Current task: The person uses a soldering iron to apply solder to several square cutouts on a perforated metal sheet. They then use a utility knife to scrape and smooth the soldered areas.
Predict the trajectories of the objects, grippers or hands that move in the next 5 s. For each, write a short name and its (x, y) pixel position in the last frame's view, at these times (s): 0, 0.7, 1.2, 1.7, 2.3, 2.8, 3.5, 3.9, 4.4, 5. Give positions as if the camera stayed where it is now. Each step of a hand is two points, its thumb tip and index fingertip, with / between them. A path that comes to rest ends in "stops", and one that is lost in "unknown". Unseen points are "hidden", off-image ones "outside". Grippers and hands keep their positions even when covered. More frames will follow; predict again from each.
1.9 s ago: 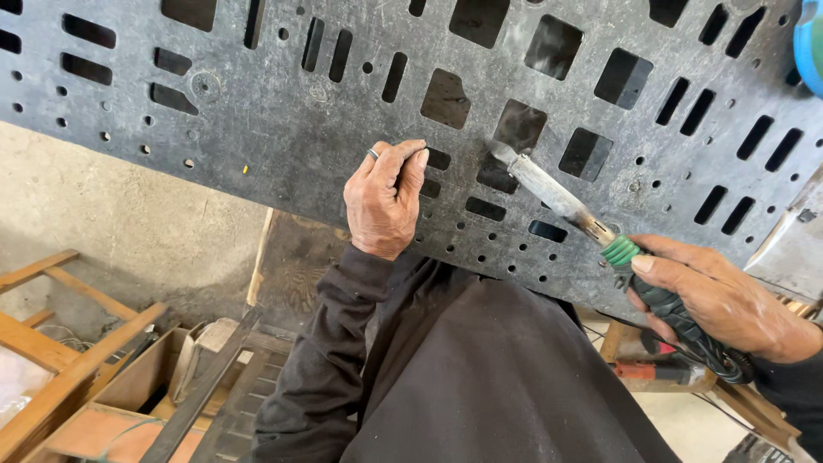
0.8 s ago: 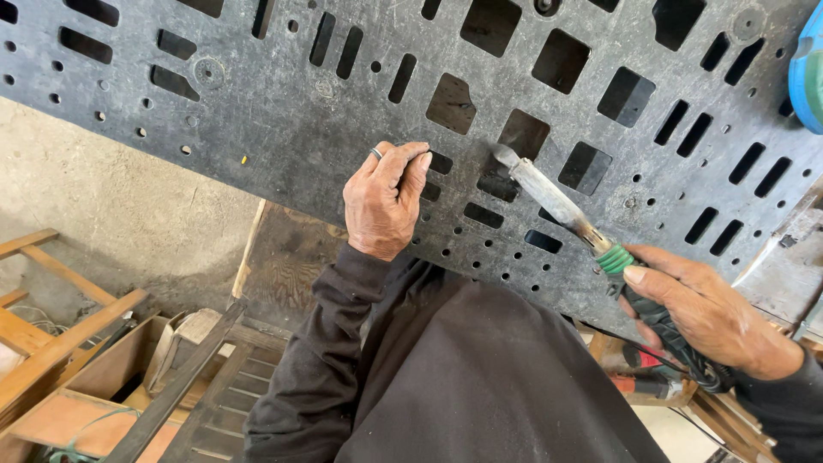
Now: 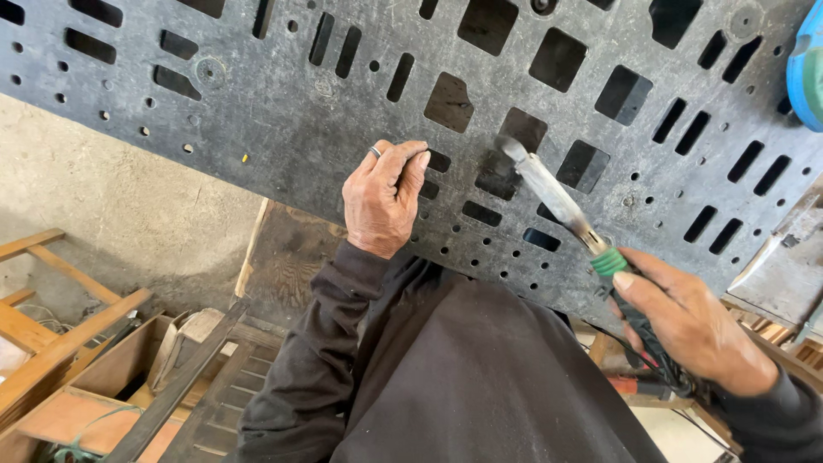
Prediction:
soldering iron with green collar: (598, 247) (566, 285) (553, 310) (548, 311) (470, 338) (490, 340) (517, 321) (521, 321) (495, 367) (432, 350)
left hand: (426, 154)/(420, 144) (516, 47)/(511, 21) (506, 66)/(508, 37) (505, 71)/(505, 42) (500, 76)/(502, 45) (498, 79)/(502, 51) (503, 79)/(506, 52) (503, 78)/(505, 52) (513, 122)/(512, 119) (483, 187)/(470, 192)
right hand: (625, 281)/(608, 266) (581, 378)/(590, 299) (565, 400)/(569, 315) (548, 397)/(569, 316) (470, 392)/(474, 357) (480, 419)/(502, 352) (519, 407)/(531, 327) (527, 410)/(536, 334) (487, 418)/(506, 379) (424, 400)/(438, 369)

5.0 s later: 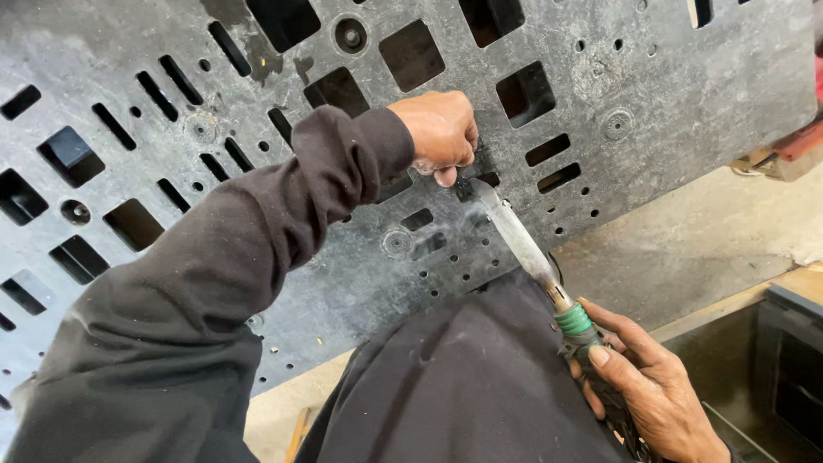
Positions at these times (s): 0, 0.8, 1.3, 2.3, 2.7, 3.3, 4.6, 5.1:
soldering iron with green collar: (562, 302) (549, 301) (543, 295) (548, 62) (547, 57) (545, 29) (534, 25) (532, 21)
small crumpled gray rag: hidden hidden hidden hidden hidden (156, 10) hidden (428, 121)
left hand: (462, 157)/(458, 170) (467, 159)/(473, 161) (464, 160)/(453, 173) outside unknown
right hand: (593, 350)/(583, 310) (588, 345)/(570, 310) (568, 345)/(562, 297) (530, 107)/(546, 66) (532, 112)/(538, 81) (542, 92)/(532, 51) (543, 90)/(516, 52) (541, 88)/(514, 50)

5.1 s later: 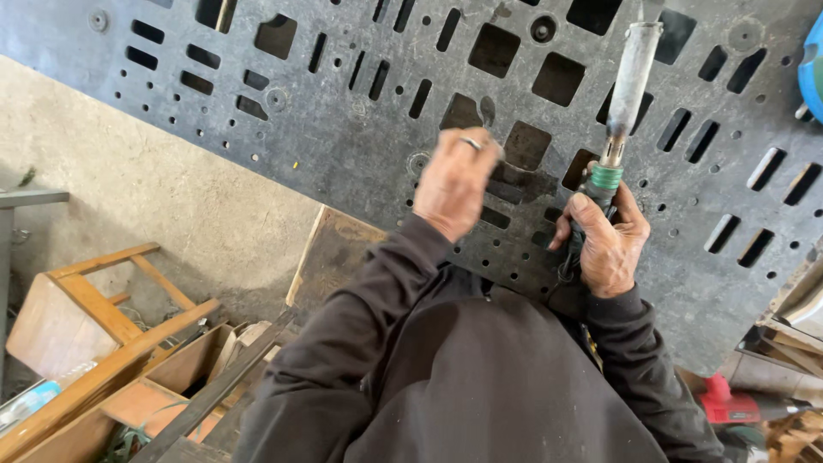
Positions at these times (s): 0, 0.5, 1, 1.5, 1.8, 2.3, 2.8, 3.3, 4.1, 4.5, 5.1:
soldering iron with green collar: (612, 156) (598, 278) (467, 329) (463, 322) (451, 315) (450, 317) (490, 323) (513, 368) (466, 372) (453, 351) (451, 335)
small crumpled gray rag: (496, 152) (465, 127) (468, 43) (460, 76) (460, 81) (459, 83) (458, 86) (462, 93) (456, 94) stops
left hand: (487, 166)/(501, 145) (452, 137)/(463, 117) (461, 52)/(475, 28) (460, 85)/(478, 63) (462, 89)/(478, 71) (459, 95)/(478, 72) (460, 98)/(477, 76) (458, 99)/(472, 85) (456, 110)/(477, 85) unknown
right hand: (578, 195)/(586, 163) (581, 319)/(594, 287) (447, 367)/(481, 344) (441, 359)/(474, 335) (427, 349)/(468, 331) (433, 349)/(466, 329) (479, 409)/(498, 342) (509, 449)/(522, 374) (443, 421)/(475, 399) (435, 398)/(462, 372) (431, 378)/(463, 355)

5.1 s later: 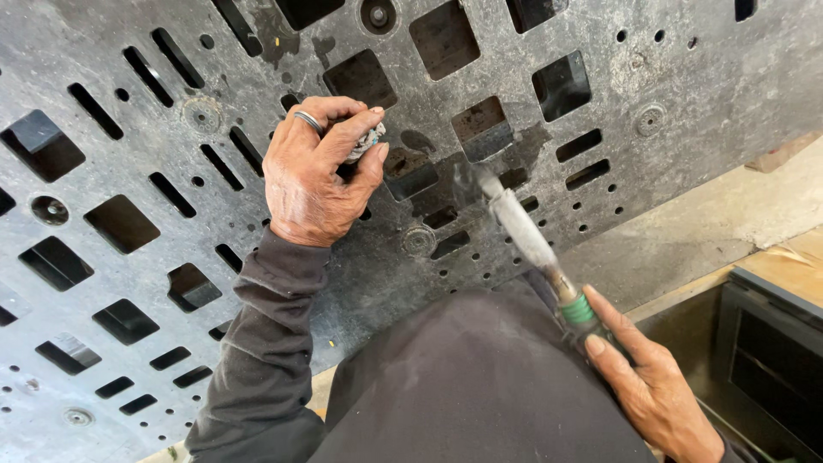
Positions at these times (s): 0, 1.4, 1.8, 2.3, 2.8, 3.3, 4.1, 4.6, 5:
soldering iron with green collar: (566, 291) (554, 301) (555, 303) (557, 301) (551, 297) (542, 299) (544, 301) (570, 286) (573, 275)
right hand: (593, 344)/(591, 294) (585, 351)/(584, 303) (583, 351)/(581, 306) (586, 349)/(583, 303) (581, 349)/(578, 298) (570, 353)/(570, 300) (571, 354)/(570, 304) (592, 340)/(591, 287) (594, 335)/(596, 286)

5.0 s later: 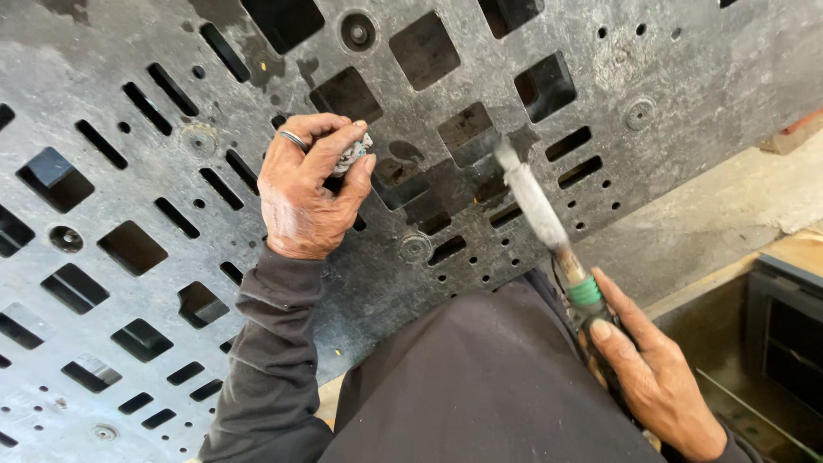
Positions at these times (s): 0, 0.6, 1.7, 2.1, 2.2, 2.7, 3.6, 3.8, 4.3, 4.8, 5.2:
soldering iron with green collar: (574, 273) (621, 247) (627, 258) (628, 254) (628, 253) (606, 302) (576, 283) (567, 275) (552, 279) (560, 287) (565, 280)
right hand: (598, 332)/(598, 282) (698, 326)/(633, 261) (737, 332)/(647, 267) (745, 327)/(656, 261) (747, 327)/(656, 261) (638, 365)/(641, 301) (612, 344)/(608, 292) (599, 346)/(596, 287) (580, 347)/(582, 290) (577, 356)/(584, 295) (583, 348)/(588, 287)

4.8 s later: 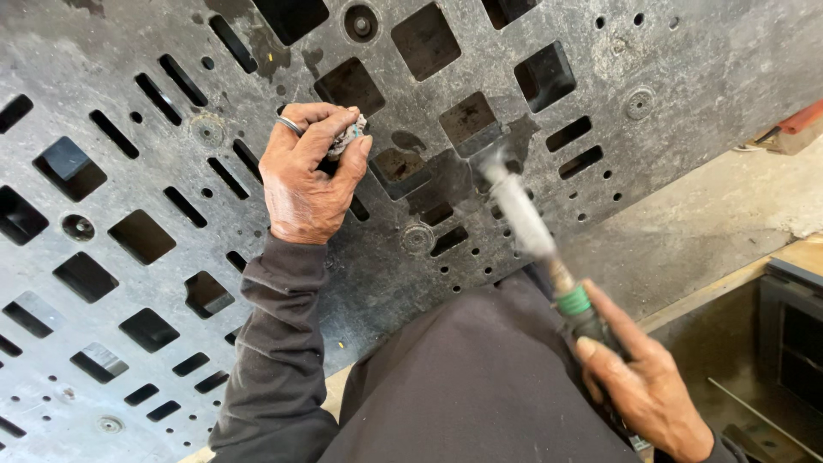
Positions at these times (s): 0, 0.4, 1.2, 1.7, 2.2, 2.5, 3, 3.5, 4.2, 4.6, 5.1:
soldering iron with green collar: (562, 280) (567, 273) (575, 282) (574, 272) (636, 280) (648, 243) (592, 280) (582, 290) (582, 273) (568, 274) (568, 269)
right hand: (580, 349)/(586, 289) (585, 340)/(590, 281) (592, 348)/(599, 292) (597, 342)/(598, 287) (691, 363)/(661, 296) (735, 326)/(680, 258) (630, 341)/(624, 290) (623, 347)/(614, 301) (610, 335)/(611, 278) (594, 349)/(599, 288) (593, 341)/(601, 284)

